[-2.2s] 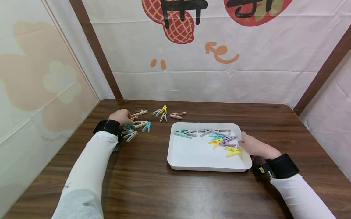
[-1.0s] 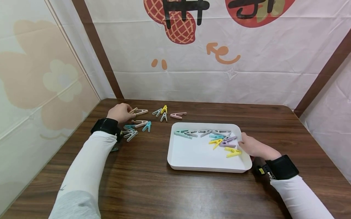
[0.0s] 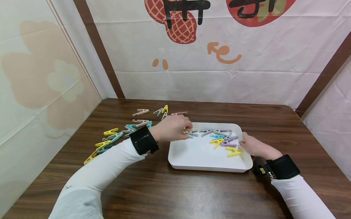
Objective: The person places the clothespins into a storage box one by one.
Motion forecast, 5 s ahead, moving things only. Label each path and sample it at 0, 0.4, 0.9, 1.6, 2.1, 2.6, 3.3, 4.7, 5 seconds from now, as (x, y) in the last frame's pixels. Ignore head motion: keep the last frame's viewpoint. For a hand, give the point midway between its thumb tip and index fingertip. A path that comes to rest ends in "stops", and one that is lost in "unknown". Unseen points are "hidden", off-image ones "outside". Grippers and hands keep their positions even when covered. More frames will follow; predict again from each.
peach clothespin: (188, 131) (189, 139) (189, 139) (189, 138) (182, 138) stops
pale pink clothespin: (141, 111) (141, 111) (141, 111) (141, 111) (141, 111) (141, 111) (141, 111) (151, 103) (168, 106)
left hand: (182, 134) (180, 142) (179, 141) (178, 140) (178, 136) (150, 112) (133, 109) (142, 106) (157, 109)

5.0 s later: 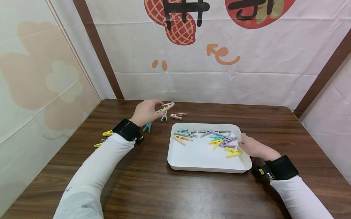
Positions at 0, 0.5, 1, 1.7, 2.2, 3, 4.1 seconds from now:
pale pink clothespin: (167, 106) (189, 123) (199, 140) (207, 140) stops
left hand: (157, 109) (177, 124) (186, 140) (194, 139) (197, 139) (178, 128) (107, 129)

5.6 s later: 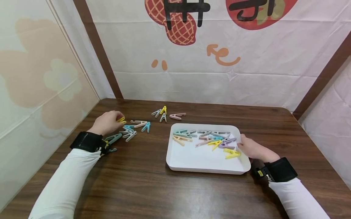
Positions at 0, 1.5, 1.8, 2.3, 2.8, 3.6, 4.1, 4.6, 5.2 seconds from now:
yellow clothespin: (121, 120) (186, 145) (183, 149) (183, 148) (183, 147) (179, 143) stops
left hand: (117, 121) (180, 147) (176, 150) (176, 148) (175, 146) (160, 136) (133, 127) (114, 131) (107, 139)

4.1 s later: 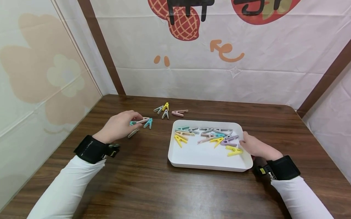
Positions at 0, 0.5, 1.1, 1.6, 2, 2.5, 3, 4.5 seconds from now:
mint green clothespin: (116, 134) (116, 134) (118, 133) (118, 129) (130, 121) (166, 126) (187, 140) (182, 151)
left hand: (135, 123) (117, 127) (109, 135) (109, 131) (121, 123) (156, 128) (176, 140) (173, 148)

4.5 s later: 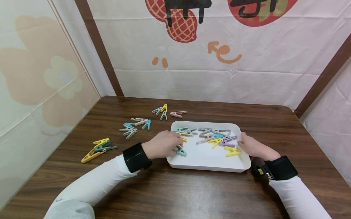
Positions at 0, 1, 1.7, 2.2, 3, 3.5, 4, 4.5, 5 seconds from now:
yellow clothespin: (101, 142) (101, 142) (101, 142) (102, 142) (104, 135) (129, 128) (166, 135) (182, 153) (180, 158)
left hand: (171, 149) (112, 126) (98, 136) (92, 143) (96, 138) (120, 131) (157, 138) (171, 153) (168, 159)

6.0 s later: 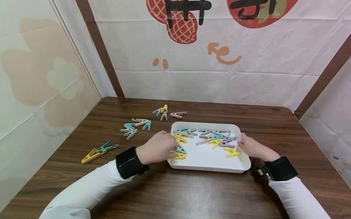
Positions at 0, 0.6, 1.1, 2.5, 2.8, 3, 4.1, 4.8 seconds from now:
dark teal clothespin: (106, 147) (106, 147) (106, 147) (115, 137) (131, 131) (143, 132) (184, 158) (184, 160)
left hand: (169, 154) (143, 140) (113, 138) (111, 138) (127, 132) (140, 131) (178, 160) (177, 163)

